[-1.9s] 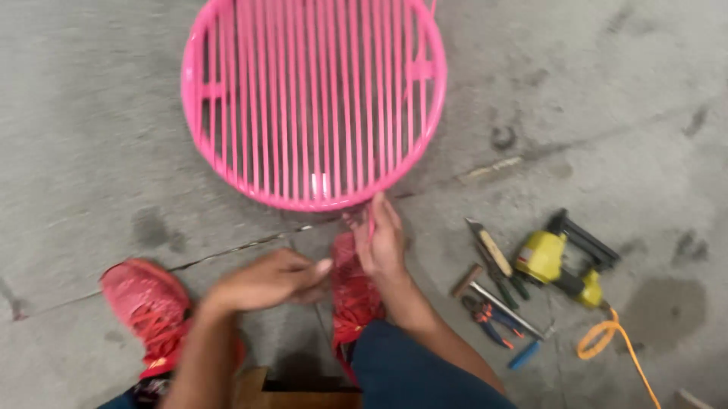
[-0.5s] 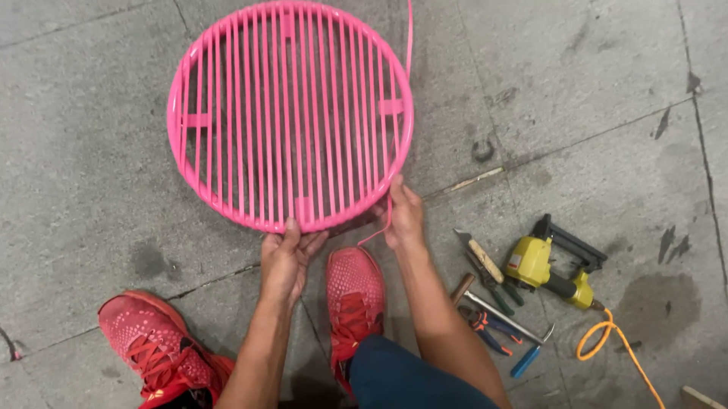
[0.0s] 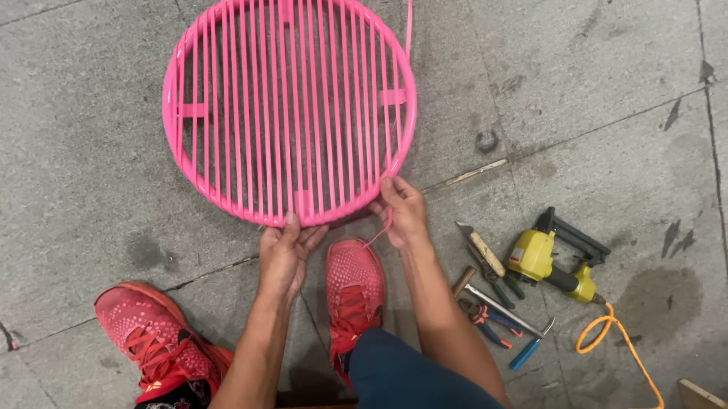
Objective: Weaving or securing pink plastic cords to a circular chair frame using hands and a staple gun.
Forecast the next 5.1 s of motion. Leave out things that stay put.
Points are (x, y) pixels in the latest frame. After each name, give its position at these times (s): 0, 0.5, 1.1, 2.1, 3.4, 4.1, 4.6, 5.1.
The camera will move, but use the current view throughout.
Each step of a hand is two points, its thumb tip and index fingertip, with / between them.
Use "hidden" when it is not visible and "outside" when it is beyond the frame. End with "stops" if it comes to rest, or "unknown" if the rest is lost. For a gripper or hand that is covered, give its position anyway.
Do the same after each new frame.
round pink woven chair frame: (290, 108) (292, 108) (293, 108) (288, 109) (293, 110) (305, 119) (316, 155) (308, 175)
loose pink plastic cord: (408, 48) (406, 40) (394, 28) (405, 47) (405, 44) (399, 25) (425, 48) (401, 59)
left hand: (289, 212)/(302, 202) (288, 211)/(303, 203) (293, 213)/(306, 202) (291, 213)/(304, 203) (295, 214)/(307, 203) (338, 233)/(320, 214) (325, 268)/(323, 250) (219, 247)/(242, 243)
right hand: (386, 179)/(377, 174) (377, 188)/(375, 174) (365, 205)/(363, 187) (382, 188)/(379, 177) (356, 211)/(370, 180) (352, 227)/(362, 204) (441, 156)/(419, 160) (422, 126)/(408, 127)

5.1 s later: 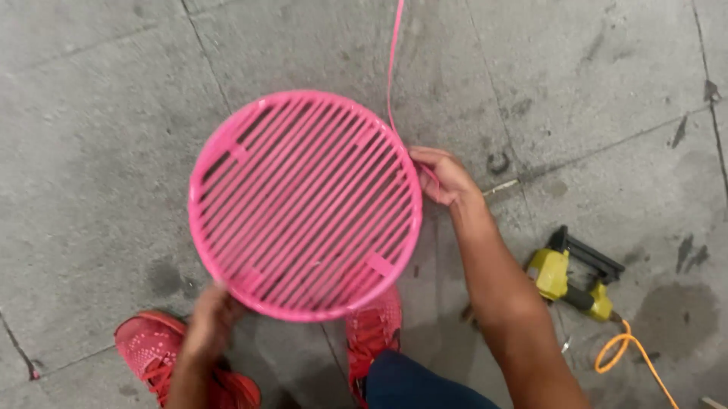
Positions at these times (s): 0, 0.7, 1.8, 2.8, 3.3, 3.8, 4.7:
round pink woven chair frame: (305, 206) (298, 209) (295, 204) (295, 200) (290, 193) (320, 168) (329, 141)
loose pink plastic cord: (390, 91) (402, 113) (397, 120) (407, 126) (409, 123) (436, 130) (349, 159)
left hand: (221, 279)/(244, 272) (195, 255)/(213, 258) (198, 252)/(212, 266) (199, 253)/(212, 269) (193, 255)/(208, 245) (250, 255)/(273, 239) (239, 198)/(213, 184)
right hand: (414, 154)/(401, 155) (416, 179)/(400, 182) (414, 196)/(397, 193) (414, 196)/(397, 199) (410, 191)/(393, 193) (480, 205)/(496, 191) (444, 301)/(454, 309)

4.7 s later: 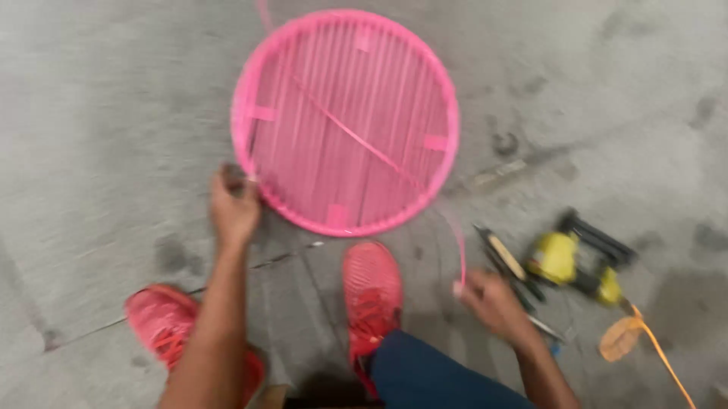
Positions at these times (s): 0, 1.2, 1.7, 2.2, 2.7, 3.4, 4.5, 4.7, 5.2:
round pink woven chair frame: (345, 123) (346, 114) (363, 113) (355, 113) (361, 112) (365, 112) (359, 114) stops
loose pink plastic cord: (364, 142) (378, 109) (374, 99) (363, 104) (382, 96) (391, 91) (395, 97) (398, 95) (403, 92)
yellow pneumatic staple gun: (578, 260) (578, 260) (578, 260) (578, 260) (578, 260) (578, 260) (581, 249) (580, 243) (542, 240)
left hand: (253, 179)/(227, 164) (329, 208)/(337, 211) (333, 220)/(348, 234) (403, 199)/(405, 190) (387, 184)/(391, 168) (406, 198)/(406, 166) (418, 191)/(426, 181) (422, 190)/(430, 179) (422, 192)/(432, 181)
right hand: (458, 290)/(468, 298) (435, 229)/(436, 220) (420, 209)/(429, 186) (416, 216)/(418, 198) (416, 209)/(427, 183) (425, 208)/(430, 184) (579, 277)/(595, 229) (569, 277)/(581, 224) (551, 268)/(581, 211)

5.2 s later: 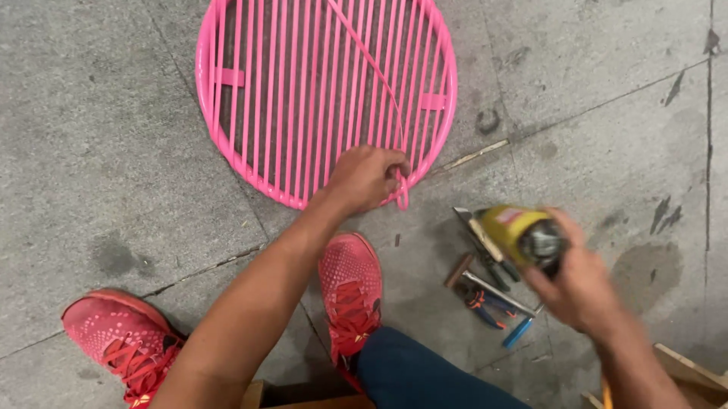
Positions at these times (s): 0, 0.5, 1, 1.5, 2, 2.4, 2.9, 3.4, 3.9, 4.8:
round pink woven chair frame: (326, 89) (327, 84) (327, 83) (330, 82) (345, 91) (340, 92) (343, 90) (465, 161) (361, 188) (227, 98)
loose pink plastic cord: (377, 70) (385, 67) (388, 66) (391, 66) (370, 65) (384, 65) (529, 37) outside outside (359, 59)
yellow pneumatic staple gun: (526, 241) (451, 211) (444, 205) (441, 205) (564, 221) (521, 225) stops
left hand: (395, 183)/(406, 171) (399, 179)/(405, 171) (404, 178)/(412, 169) (403, 179)/(413, 167) (399, 192)/(405, 167) (440, 223)/(432, 216) (528, 135)/(519, 133) outside outside (135, 121)/(63, 86)
right hand: (523, 263)/(554, 206) (440, 208)/(466, 163) (427, 203)/(453, 154) (424, 206)/(454, 157) (546, 234)/(582, 193) (494, 212)/(496, 197) (441, 182)/(427, 161) (539, 246)/(537, 163) (500, 136)/(479, 106) (353, 175)/(351, 162)

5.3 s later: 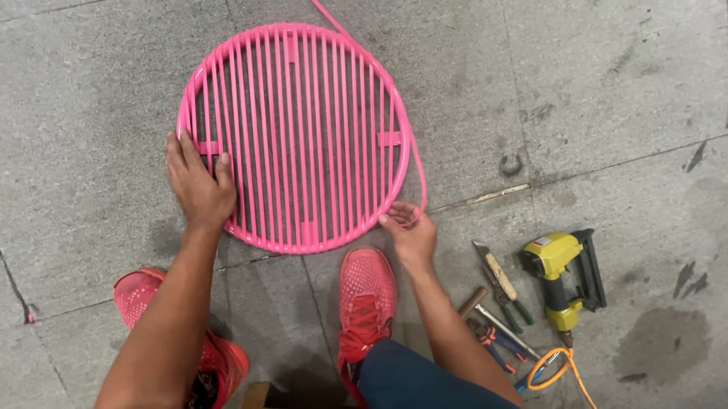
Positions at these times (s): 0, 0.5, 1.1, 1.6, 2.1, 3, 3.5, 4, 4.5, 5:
round pink woven chair frame: (295, 139) (293, 136) (288, 130) (287, 128) (286, 133) (286, 130) stops
loose pink plastic cord: (407, 123) (405, 113) (406, 94) (409, 101) (404, 102) (401, 90) (400, 92) (400, 93) (406, 114) (410, 124)
left hand: (225, 155)/(180, 131) (219, 156)/(178, 129) (388, 59)/(382, 57) (388, 77)/(385, 67) (395, 58)/(369, 69) (349, 47)/(356, 40) (369, 37)/(353, 38) (353, 43)/(346, 39) (370, 54)/(353, 24) (381, 61)/(362, 37)
right hand: (382, 216)/(391, 204) (386, 204)/(387, 201) (387, 204)/(387, 200) (383, 206)/(383, 200) (382, 207)/(384, 203) (383, 208)/(383, 203) (383, 207)/(385, 201) stops

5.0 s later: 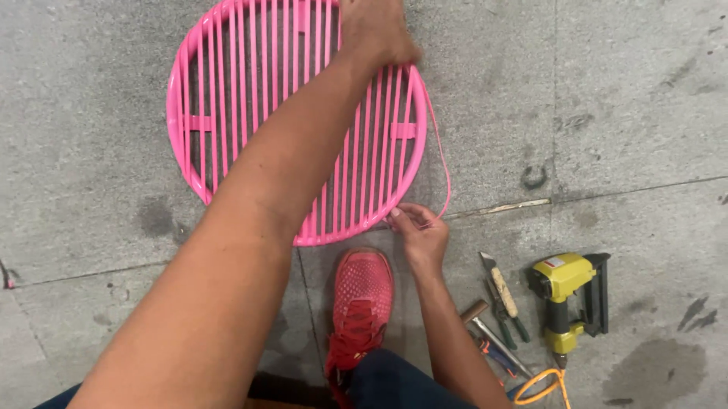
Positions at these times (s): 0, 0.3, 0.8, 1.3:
left hand: (413, 55)/(394, 23) (408, 54)/(398, 36) (426, 53)/(397, 26) (428, 56)/(397, 29)

